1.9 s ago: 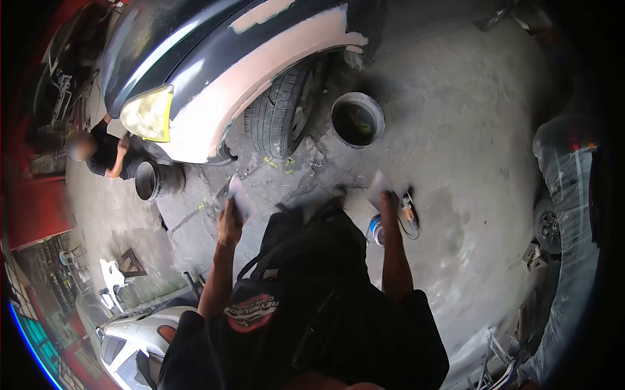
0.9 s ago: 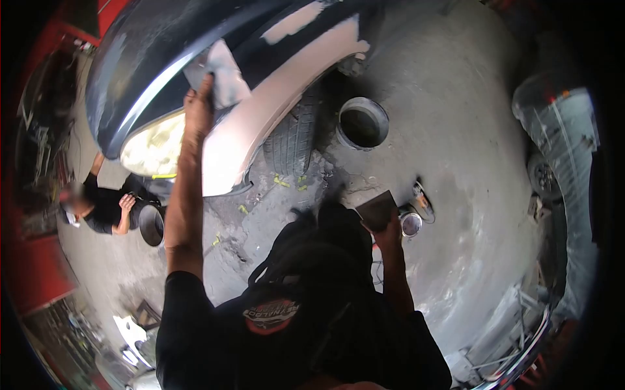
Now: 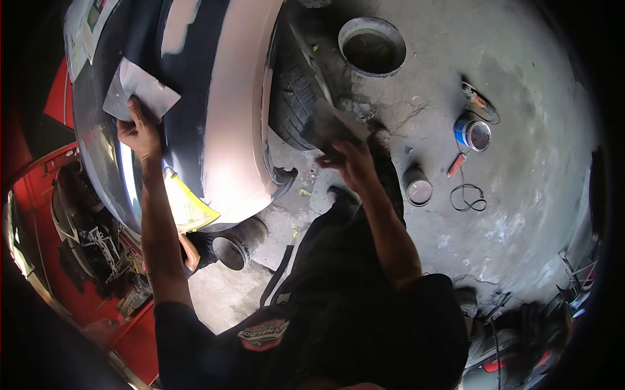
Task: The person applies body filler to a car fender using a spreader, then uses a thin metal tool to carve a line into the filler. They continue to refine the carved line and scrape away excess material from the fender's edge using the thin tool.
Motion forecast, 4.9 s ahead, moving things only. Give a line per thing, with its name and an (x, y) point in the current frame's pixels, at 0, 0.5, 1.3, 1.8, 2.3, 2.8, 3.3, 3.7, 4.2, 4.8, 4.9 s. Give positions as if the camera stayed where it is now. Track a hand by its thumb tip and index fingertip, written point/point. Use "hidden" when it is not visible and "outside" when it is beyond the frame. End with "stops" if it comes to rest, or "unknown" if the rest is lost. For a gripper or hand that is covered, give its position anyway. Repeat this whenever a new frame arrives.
thin worn metal scraper plate: (334, 130) (292, 104) (289, 107) (290, 96) (290, 101) (292, 86) (299, 64) (296, 72) (293, 98) stops
right hand: (337, 141)/(328, 131) (290, 115)/(274, 122) (278, 115)/(270, 120) (282, 101)/(274, 110) (282, 105)/(275, 110) (281, 92)/(275, 100) (291, 73)/(287, 76) (288, 83)/(287, 83) (286, 108)/(286, 110) (286, 109)/(283, 109) (285, 109)/(281, 108)

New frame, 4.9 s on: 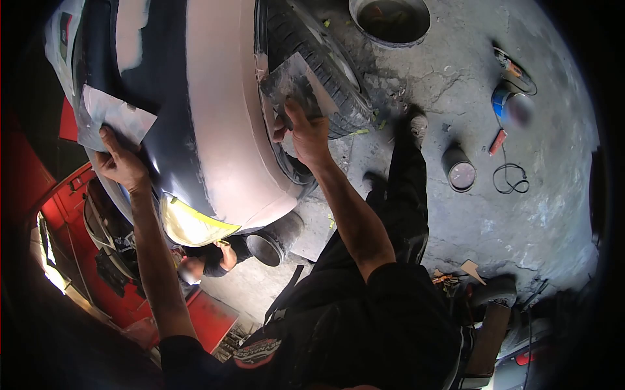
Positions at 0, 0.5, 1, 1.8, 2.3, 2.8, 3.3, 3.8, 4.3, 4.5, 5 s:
thin worn metal scraper plate: (298, 89) (298, 73) (294, 64) (324, 67) (287, 86) (275, 52) (279, 74) (290, 75) (292, 69) (327, 20) (292, 71)
right hand: (288, 102)/(283, 102) (283, 86)/(280, 85) (283, 73)/(278, 75) (318, 80)/(317, 80) (275, 105)/(277, 104) (266, 70)/(257, 83) (253, 122)/(269, 113) (277, 102)/(280, 77) (283, 95)/(282, 100) (308, 42)/(302, 50) (290, 89)/(286, 96)

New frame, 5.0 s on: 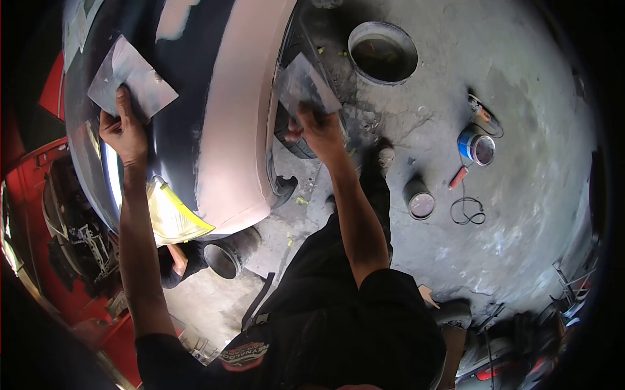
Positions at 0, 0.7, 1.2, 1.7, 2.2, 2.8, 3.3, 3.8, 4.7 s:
metal filler spreader with pink smears: (131, 82) (118, 94) (239, 267) (332, 327) (317, 299) (340, 242) (356, 223) (331, 228) hidden
thin worn metal scraper plate: (306, 89) hidden hidden (412, 145) (412, 190) (342, 213) (330, 206) (326, 201) hidden
left hand: (120, 89)/(124, 87) (107, 102)/(120, 98) (243, 274)/(244, 265) (327, 329)/(335, 328) (313, 301)/(321, 301) (335, 243)/(340, 246) (353, 221)/(355, 225) (335, 232)/(336, 232) (380, 208)/(363, 207)
right hand: (301, 103)/(295, 108) (401, 263)/(403, 270) (396, 231)/(398, 236) (411, 151)/(416, 156) (412, 200)/(419, 197) (349, 210)/(352, 206) (335, 204)/(338, 199) (329, 198)/(330, 191) (349, 188)/(343, 184)

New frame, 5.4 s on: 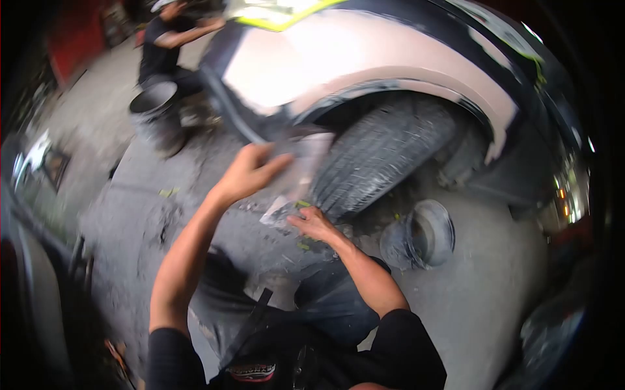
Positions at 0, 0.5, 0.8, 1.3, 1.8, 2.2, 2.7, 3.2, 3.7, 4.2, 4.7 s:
metal filler spreader with pink smears: (298, 161) (251, 164) (251, 164) (224, 164) (234, 164) (237, 171) (268, 206) (275, 200) (282, 204) (269, 195) (256, 186)
thin worn metal scraper plate: (280, 213) (323, 181) (333, 175) (286, 167) (251, 199) (255, 189) (293, 169) (281, 176) (294, 178) (285, 194) (291, 198)
left hand: (284, 165)/(288, 155) (238, 171)/(246, 161) (241, 177)/(248, 162) (214, 174)/(222, 173) (224, 171)/(239, 183) (235, 180)/(248, 193) (272, 209)/(272, 197) (270, 214)/(271, 203) (284, 221)/(284, 205) (269, 206)/(270, 195) (256, 197)/(256, 191)
right hand: (288, 218)/(297, 223) (325, 194)/(319, 190) (333, 189)/(328, 181) (298, 176)/(300, 174) (260, 216)/(252, 191) (256, 200)/(254, 186) (306, 159)/(305, 167) (294, 167)/(292, 175) (310, 166)/(303, 173) (289, 183)/(291, 196) (301, 182)/(303, 203)

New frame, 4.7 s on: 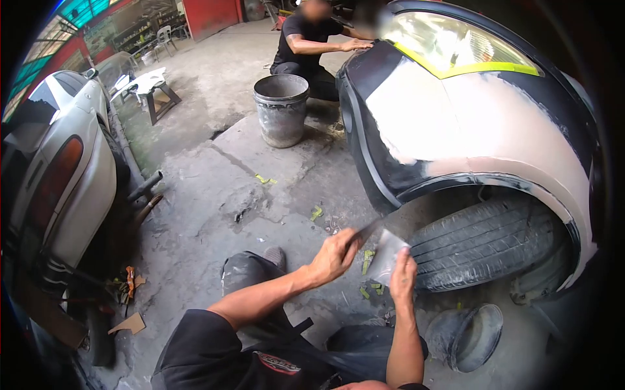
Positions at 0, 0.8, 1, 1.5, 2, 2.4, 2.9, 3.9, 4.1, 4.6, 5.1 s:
metal filler spreader with pink smears: (363, 234) (359, 233) (364, 241) (374, 248) (373, 255) (347, 218) (345, 223) (404, 289) (385, 272) (327, 218) (326, 238)
thin worn metal scraper plate: (387, 256) (405, 246) (403, 252) (410, 249) (393, 252) (385, 260) (356, 276) (414, 255) (395, 249) (331, 305) (323, 259)
left hand: (358, 244)/(360, 238) (356, 230)/(359, 238) (360, 242)/(362, 246) (368, 259)/(375, 252) (365, 264)/(374, 255) (341, 229)/(336, 221) (340, 234)/(339, 225) (384, 290)/(401, 284) (372, 277)/(383, 267) (325, 220)/(324, 219) (321, 255)/(320, 257)
right hand: (404, 248)/(395, 266) (418, 241)/(411, 254) (415, 246)/(409, 257) (429, 244)/(418, 252) (401, 246)/(398, 259) (399, 251)/(394, 265) (366, 269)/(372, 272) (427, 241)/(403, 240) (403, 243)/(391, 234) (330, 290)/(327, 281) (327, 276)/(329, 255)

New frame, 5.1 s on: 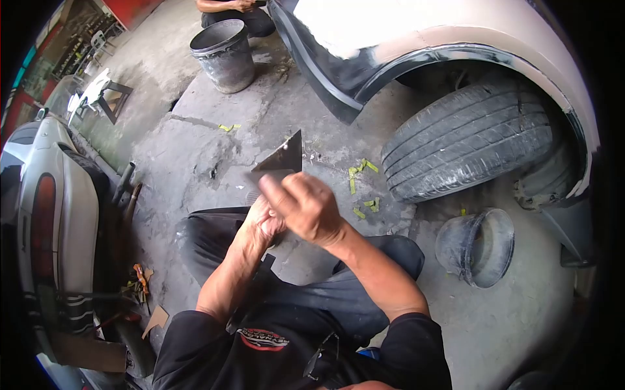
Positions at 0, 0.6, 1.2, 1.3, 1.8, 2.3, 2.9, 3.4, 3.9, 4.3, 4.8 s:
metal filler spreader with pink smears: (280, 161) (232, 161) (247, 151) (238, 148) (252, 163) (257, 143) (262, 143) (284, 152) (258, 153) (279, 159) (287, 163)
thin worn metal scraper plate: (266, 182) (303, 170) (323, 158) (306, 150) (315, 153) (317, 183) (326, 146) (337, 142) (348, 139) (313, 173) (316, 168)
left hand: (280, 181)/(279, 183) (237, 182)/(231, 165) (241, 152)/(249, 154) (235, 153)/(242, 153) (247, 169)/(251, 165) (254, 141)/(268, 146) (267, 153)/(263, 155) (278, 168)/(289, 169) (256, 154)/(254, 146) (275, 172)/(270, 163) (275, 182)/(279, 166)
right hand: (278, 201)/(270, 176) (308, 149)/(297, 158) (341, 143)/(338, 146) (316, 162)/(318, 154) (316, 146)/(318, 137) (325, 160)/(319, 165) (332, 153)/(338, 149) (311, 162)/(311, 158) (356, 129)/(361, 140) (317, 155)/(324, 170) (320, 151)/(325, 164)

